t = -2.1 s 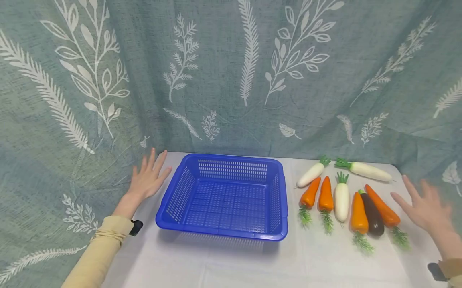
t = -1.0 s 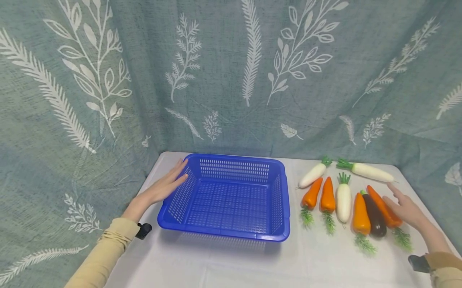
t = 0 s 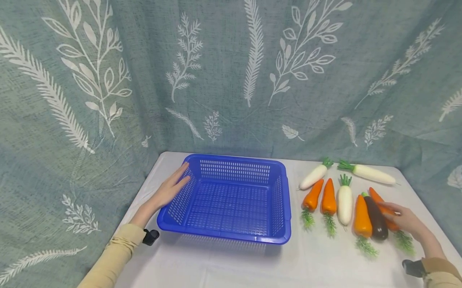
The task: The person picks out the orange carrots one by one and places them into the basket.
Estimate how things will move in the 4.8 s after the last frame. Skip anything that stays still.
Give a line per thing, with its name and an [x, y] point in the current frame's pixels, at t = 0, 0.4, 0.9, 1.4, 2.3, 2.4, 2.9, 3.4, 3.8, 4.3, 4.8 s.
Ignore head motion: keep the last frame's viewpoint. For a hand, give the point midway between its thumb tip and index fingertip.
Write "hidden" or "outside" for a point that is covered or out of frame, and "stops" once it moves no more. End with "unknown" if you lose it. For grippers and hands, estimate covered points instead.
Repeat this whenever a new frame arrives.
dark orange carrot with green leaves: [385, 210] [385, 209] [386, 210] [387, 210] [388, 205] [387, 203] [379, 198] [367, 194] [358, 191] [342, 188] [325, 185]
right hand: [367, 206] [367, 205] [368, 205] [370, 206] [373, 197] [372, 197] [363, 188] [353, 186] [345, 183] [329, 179] [313, 176]

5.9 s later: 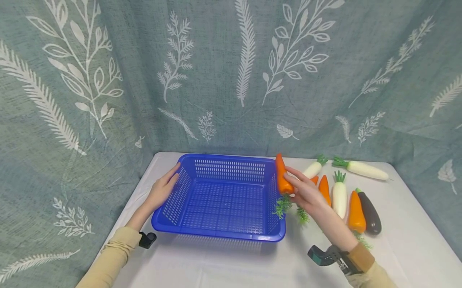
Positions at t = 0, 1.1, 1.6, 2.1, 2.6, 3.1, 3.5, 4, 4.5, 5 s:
dark orange carrot with green leaves: [283, 177] [252, 187] [243, 192] [236, 195] [237, 200] [236, 202] [233, 201] stops
right hand: [275, 169] [242, 181] [234, 185] [226, 187] [226, 191] [223, 195] stops

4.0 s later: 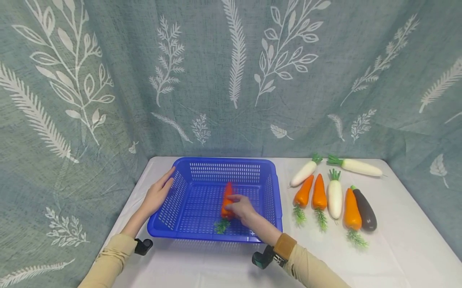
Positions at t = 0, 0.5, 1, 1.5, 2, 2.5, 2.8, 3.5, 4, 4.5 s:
right hand: [218, 202] [219, 200] [220, 200] [221, 198] [220, 195] [224, 193] [224, 191] [225, 188] [231, 191] [241, 187]

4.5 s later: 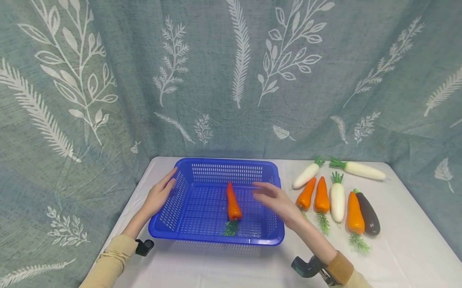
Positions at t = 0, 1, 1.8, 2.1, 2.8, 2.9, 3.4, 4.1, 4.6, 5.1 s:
right hand: [244, 189] [281, 182] [318, 179] [331, 184] [341, 192] [342, 193] [343, 198] [337, 204] stops

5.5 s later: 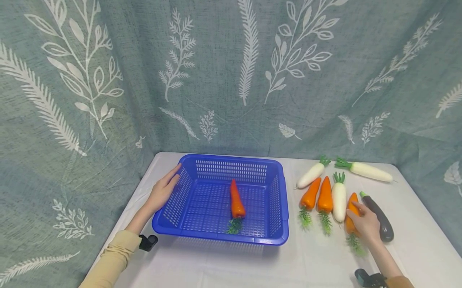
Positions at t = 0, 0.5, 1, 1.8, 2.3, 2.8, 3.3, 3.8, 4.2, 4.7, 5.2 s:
light orange carrot with green leaves: [353, 214] [353, 214] [355, 212] [355, 206] [350, 205] [342, 201] [328, 197] [317, 194] [309, 191] [297, 189] [282, 187]
right hand: [339, 205] [340, 205] [342, 202] [342, 194] [338, 193] [329, 188] [317, 184] [306, 182] [298, 179] [287, 176] [273, 174]

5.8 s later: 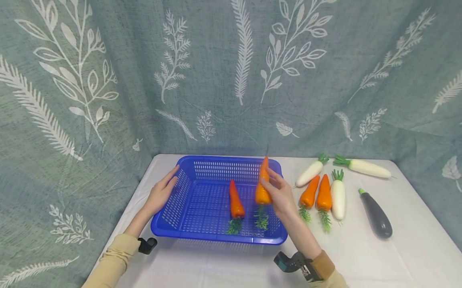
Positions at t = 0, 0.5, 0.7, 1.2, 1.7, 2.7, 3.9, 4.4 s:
light orange carrot with green leaves: [263, 183] [256, 186] [255, 187] [254, 192] [252, 199] [247, 206] stops
right hand: [253, 174] [248, 176] [245, 176] [245, 180] [241, 188] [238, 201] [240, 195] [241, 191]

